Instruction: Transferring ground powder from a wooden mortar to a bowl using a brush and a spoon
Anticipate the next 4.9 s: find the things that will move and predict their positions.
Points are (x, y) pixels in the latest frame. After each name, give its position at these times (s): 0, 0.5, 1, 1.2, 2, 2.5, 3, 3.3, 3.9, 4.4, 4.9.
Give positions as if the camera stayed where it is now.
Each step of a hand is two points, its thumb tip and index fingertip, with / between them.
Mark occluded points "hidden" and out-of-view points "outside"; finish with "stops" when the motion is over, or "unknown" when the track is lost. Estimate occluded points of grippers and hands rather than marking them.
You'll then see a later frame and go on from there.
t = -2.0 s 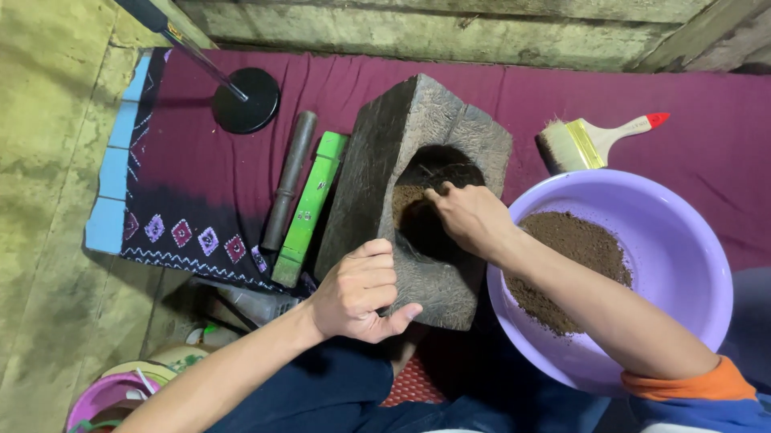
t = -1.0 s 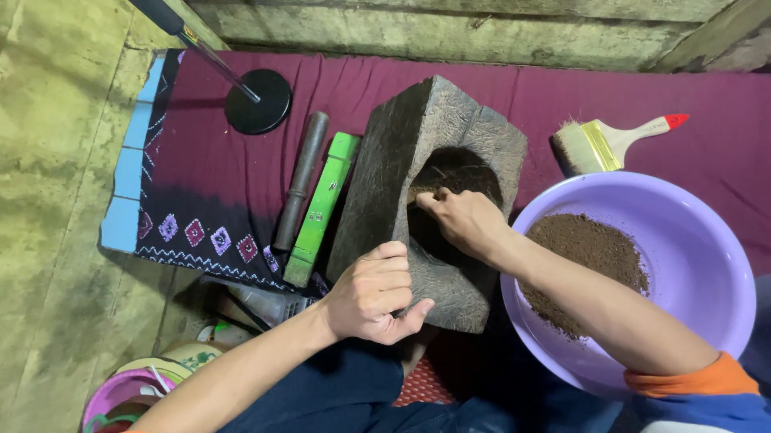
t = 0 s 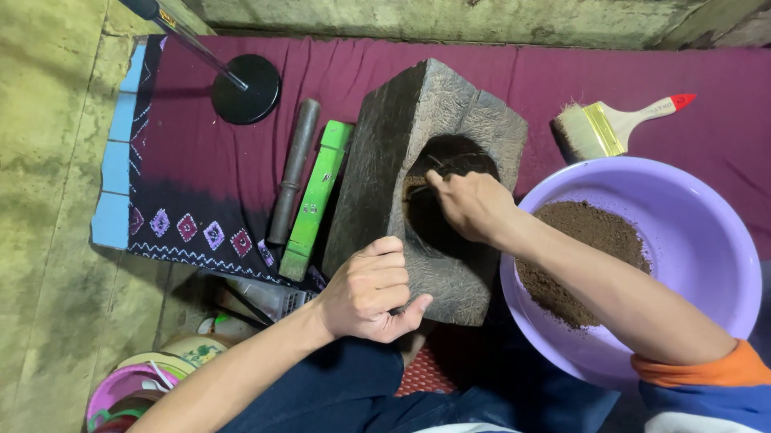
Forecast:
short metal spoon: hidden hidden hidden hidden hidden hidden hidden hidden (525, 214) (526, 203) (528, 191)
right hand: (450, 190)/(442, 185) (453, 217)/(439, 213) (440, 201)/(432, 193) (453, 211)/(445, 206) (438, 205)/(429, 202) (440, 182)/(438, 177) (435, 210)/(432, 208) (459, 204)/(451, 197) (449, 193)/(447, 189) (437, 184)/(414, 169) (433, 192)/(420, 183)

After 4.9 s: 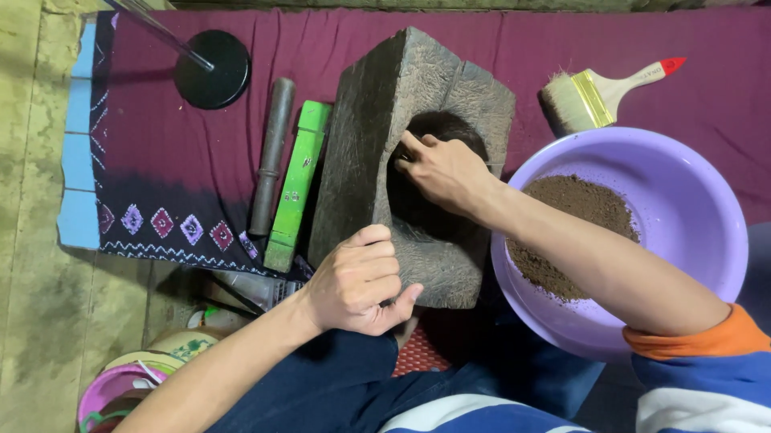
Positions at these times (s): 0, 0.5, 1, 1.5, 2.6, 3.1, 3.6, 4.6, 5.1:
paintbrush with red-tipped handle: (601, 95) (601, 95) (601, 95) (601, 95) (601, 95) (601, 95) (601, 95) (595, 98) (648, 80)
short metal spoon: (518, 168) (519, 156) (558, 190) (617, 240) (673, 318) (740, 231) (769, 143) (732, 138) (716, 135)
left hand: (421, 286)/(383, 297) (421, 287)/(380, 298) (432, 287)/(392, 298) (480, 375)/(441, 363) (647, 296)/(618, 231) (557, 312)/(546, 274) (530, 323)/(501, 316) (523, 301)/(525, 303) (508, 286)/(521, 297)
right hand: (421, 173)/(406, 164) (445, 173)/(456, 178) (476, 156)/(475, 156) (634, 249)/(629, 230) (647, 277)/(631, 267) (689, 237)/(716, 208) (744, 166)/(759, 144) (633, 87)/(600, 72) (701, 81)/(686, 69)

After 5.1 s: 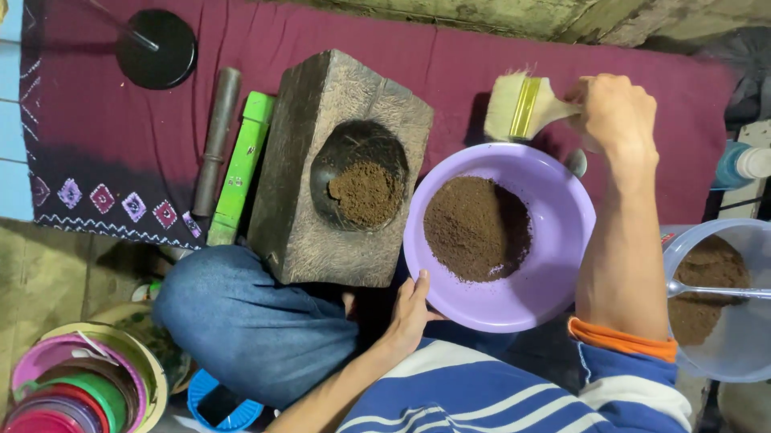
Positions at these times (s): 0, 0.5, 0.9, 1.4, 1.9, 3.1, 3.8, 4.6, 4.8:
paintbrush with red-tipped handle: (542, 108) (557, 180) (596, 228) (592, 195) (361, 190) (356, 193) (379, 186) (360, 199) (420, 228)
left hand: (422, 272)/(435, 281) (427, 268)/(434, 283) (439, 273)/(432, 286) (426, 272)/(426, 295) (423, 268)/(426, 275) (424, 271)/(429, 279) (424, 265)/(429, 279) stops
right hand: (578, 115)/(570, 104) (568, 219)/(597, 185) (644, 231)/(707, 209) (607, 211)/(634, 179) (364, 205)/(357, 205) (349, 211)/(345, 210) (385, 200)/(392, 196) (364, 211)/(378, 202) (438, 229)/(408, 226)

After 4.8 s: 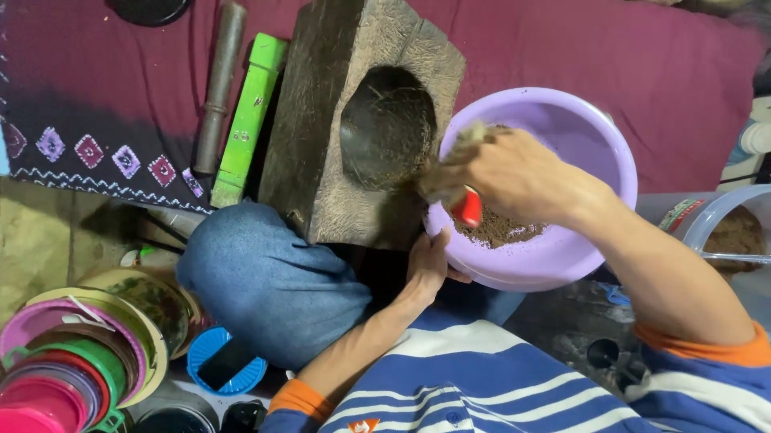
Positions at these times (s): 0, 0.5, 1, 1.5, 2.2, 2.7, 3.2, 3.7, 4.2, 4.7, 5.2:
paintbrush with red-tipped handle: (461, 186) (390, 118) (409, 155) (384, 158) (371, 146) (375, 149) (398, 158) (381, 148) (408, 146) (385, 142) (380, 129)
left hand: (453, 226)/(453, 242) (449, 230)/(445, 240) (448, 230)/(450, 243) (456, 229)/(452, 244) (460, 229)/(456, 248) (450, 230)/(447, 238) (445, 238)/(440, 246) (449, 231)/(443, 240) (462, 229)/(456, 241) (472, 223)/(459, 238) (459, 234)/(456, 245)
right hand: (481, 188)/(447, 185) (385, 131)/(377, 118) (410, 166)/(391, 165) (391, 167)/(373, 163) (381, 152)/(372, 147) (382, 160)/(366, 160) (398, 177)/(387, 169) (391, 152)/(373, 155) (395, 159)/(382, 143) (382, 152)/(366, 135) (360, 140)/(359, 120)

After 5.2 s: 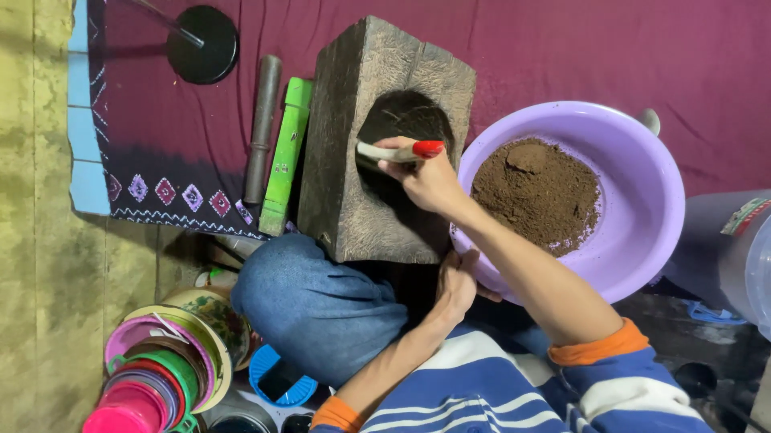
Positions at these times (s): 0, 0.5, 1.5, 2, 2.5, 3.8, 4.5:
paintbrush with red-tipped handle: (395, 153) (385, 158) (405, 162) (397, 140) (466, 143) (510, 211) (438, 236)
left hand: (484, 248)/(484, 259) (482, 248)/(482, 263) (473, 247)/(474, 269) (473, 244)/(475, 272) (469, 245)/(478, 260) (488, 239)/(488, 256) (476, 250)/(482, 279)
right hand: (377, 164)/(375, 146) (372, 167)/(369, 159) (410, 180)/(401, 181) (375, 161)/(388, 142) (447, 149)/(457, 149) (493, 212)/(502, 220) (411, 237)/(428, 248)

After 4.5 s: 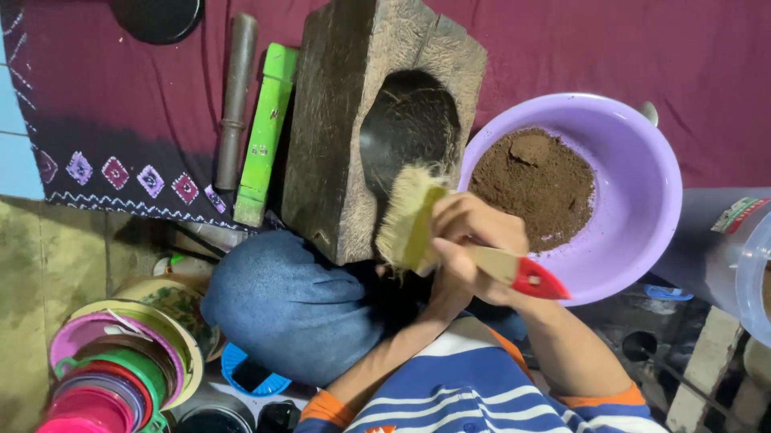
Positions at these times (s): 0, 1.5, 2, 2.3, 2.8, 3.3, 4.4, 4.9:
paintbrush with red-tipped handle: (455, 241) (410, 137) (419, 147) (426, 113) (419, 123) (401, 122) (383, 138) (457, 137)
left hand: (472, 243)/(475, 271) (488, 239)/(476, 255) (487, 240)/(476, 260) (506, 236)/(492, 254) (470, 249)/(473, 261) (478, 248)/(481, 260) (483, 239)/(484, 260) (481, 240)/(478, 259)
right hand: (426, 243)/(443, 253) (396, 134)/(416, 140) (409, 134)/(422, 139) (403, 87)/(411, 107) (417, 101)/(417, 118) (393, 105)/(406, 120) (374, 135)/(388, 135) (441, 127)/(460, 140)

